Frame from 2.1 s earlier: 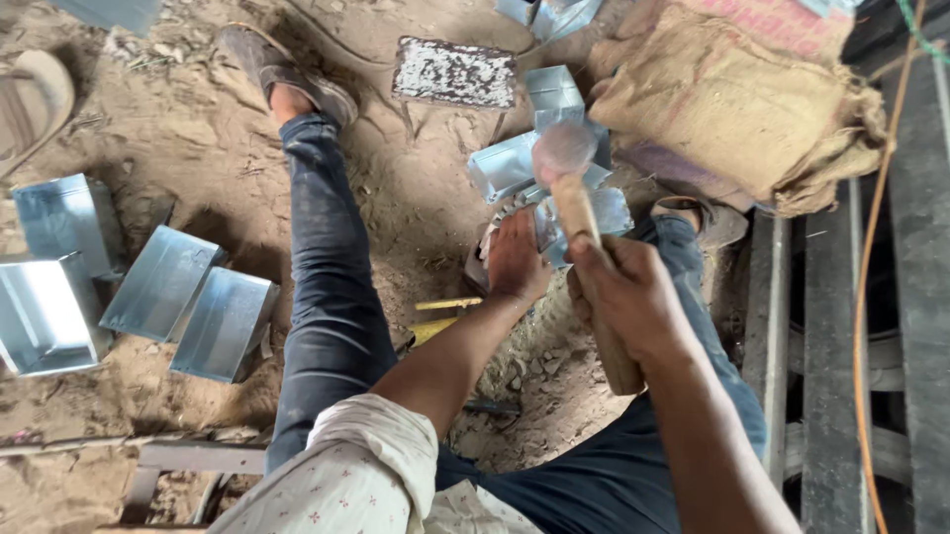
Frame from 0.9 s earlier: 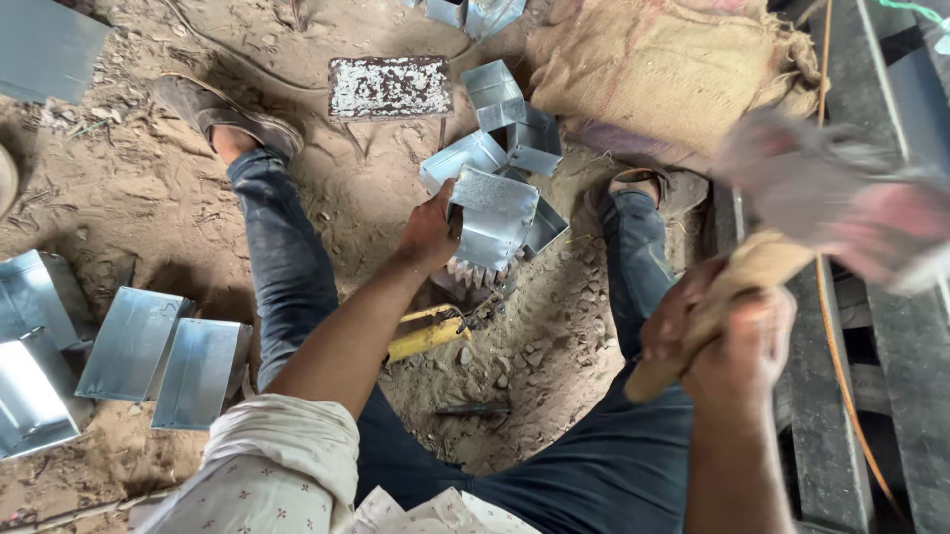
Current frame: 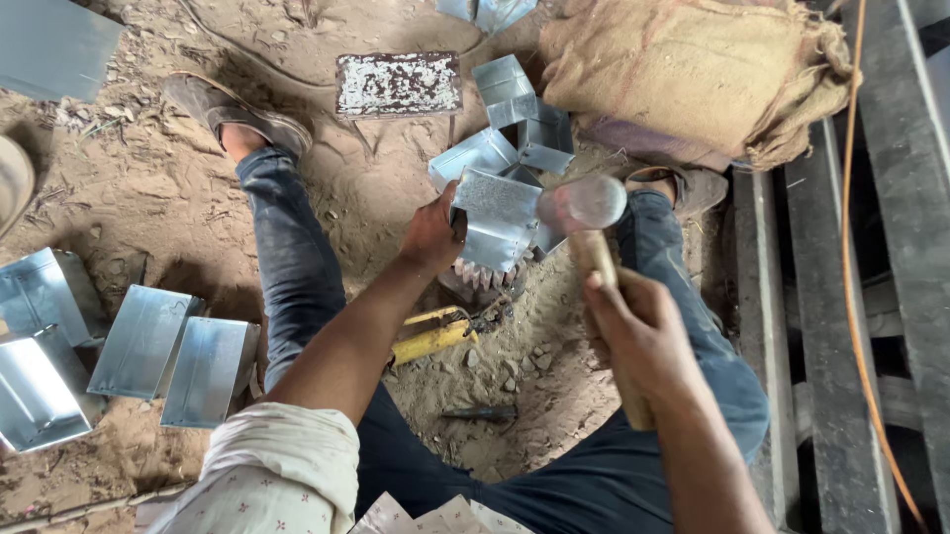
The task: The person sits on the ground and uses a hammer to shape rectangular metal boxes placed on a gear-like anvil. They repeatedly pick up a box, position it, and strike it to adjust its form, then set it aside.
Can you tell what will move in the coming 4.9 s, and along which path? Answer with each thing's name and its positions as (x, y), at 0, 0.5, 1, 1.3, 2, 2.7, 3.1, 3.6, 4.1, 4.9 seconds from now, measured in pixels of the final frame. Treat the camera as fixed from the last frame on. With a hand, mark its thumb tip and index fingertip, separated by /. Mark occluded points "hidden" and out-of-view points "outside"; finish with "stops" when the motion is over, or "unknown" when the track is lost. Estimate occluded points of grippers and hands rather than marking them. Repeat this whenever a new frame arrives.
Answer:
wooden-handled hammer: (597, 273) (605, 236) (610, 227) (584, 266) (601, 240) (569, 286) (566, 274) (538, 279) stops
rectangular sheet-metal box: (494, 220) (494, 213) (492, 215) (485, 216) (481, 216) (483, 215) (471, 267) (450, 281) (444, 285) (427, 286)
left hand: (460, 208)/(455, 174) (456, 210)/(455, 174) (457, 208)/(454, 169) (452, 207)/(455, 170) (451, 208)/(454, 187) (450, 209)/(454, 177) (448, 256)/(452, 248) (420, 276)/(424, 256) (417, 276)/(421, 260) (394, 285)/(402, 278)
right hand: (590, 267)/(585, 300) (600, 247)/(588, 278) (603, 236)/(591, 265) (581, 264)/(566, 291) (595, 238)/(581, 265) (557, 277)/(553, 305) (556, 272)/(552, 298) (528, 288)/(531, 310) (526, 284)/(530, 307) (524, 285)/(523, 296)

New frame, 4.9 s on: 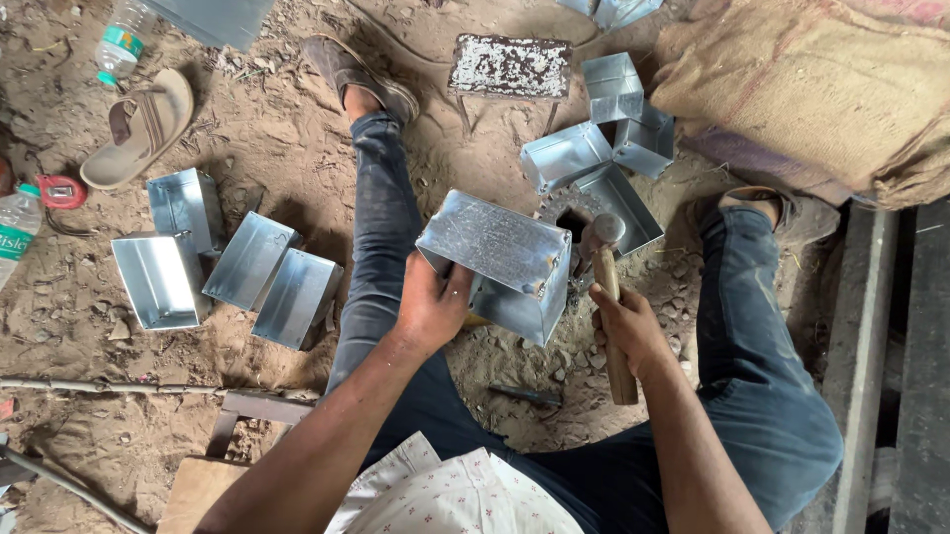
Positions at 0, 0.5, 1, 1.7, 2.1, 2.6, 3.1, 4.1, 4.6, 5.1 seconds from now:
wooden-handled hammer: (607, 282) (608, 284) (713, 279) (714, 253) (658, 282) (631, 292) (633, 291) (669, 305) (664, 300) (669, 296)
rectangular sheet-metal box: (497, 264) (505, 268) (584, 206) (590, 211) (584, 207) (538, 247) (544, 236) (579, 216) (584, 196) (575, 212)
left hand: (468, 256)/(476, 251) (473, 260)/(483, 256) (545, 198)/(550, 168) (549, 207)/(552, 172) (545, 200)/(546, 179) (526, 265)/(534, 272) (535, 256)/(547, 261) (584, 195)/(622, 158) (566, 163)/(601, 144) (557, 214)/(592, 181)
right hand: (593, 288)/(591, 299) (593, 286)/(590, 297) (731, 267)/(688, 285) (714, 252)/(685, 275) (656, 280)/(639, 297) (623, 290)/(611, 303) (614, 287)/(611, 299) (650, 293)/(644, 308) (646, 291)/(641, 309) (675, 289)/(649, 306)

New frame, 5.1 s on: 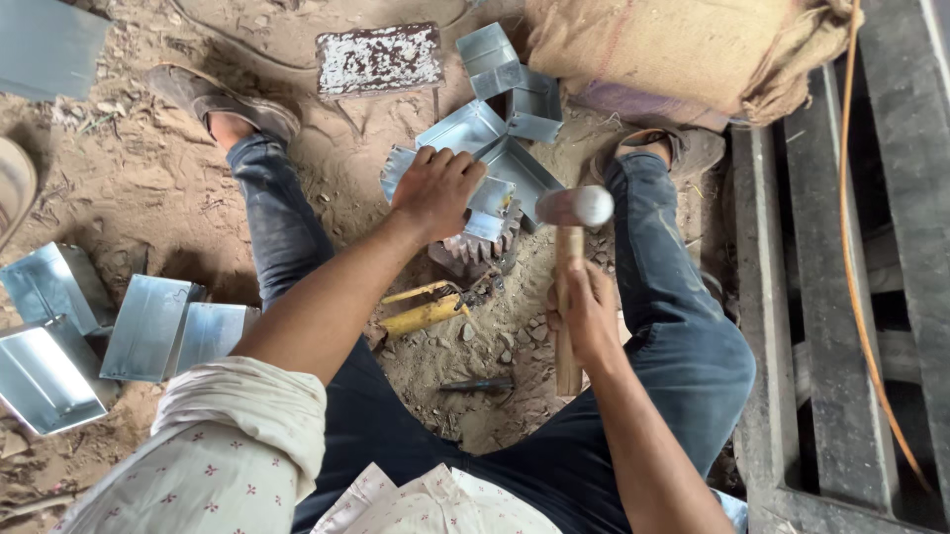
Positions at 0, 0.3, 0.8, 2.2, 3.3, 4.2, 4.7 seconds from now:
wooden-handled hammer: (570, 264) (547, 262) (548, 263) (546, 234) (590, 249) (520, 245) (512, 222)
rectangular sheet-metal box: (469, 202) (468, 205) (468, 207) (466, 200) (504, 194) (501, 210) (511, 195)
left hand: (452, 207)/(477, 167) (457, 198)/(477, 171) (461, 197)/(479, 174) (460, 194)/(476, 175) (475, 222)/(451, 197) (493, 227)/(458, 188) (493, 216)/(462, 186)
right hand: (573, 257)/(556, 278) (541, 258)/(530, 280) (536, 255)/(531, 271) (535, 233)/(533, 250) (583, 242)/(574, 271) (513, 247)/(511, 278) (511, 233)/(504, 256)

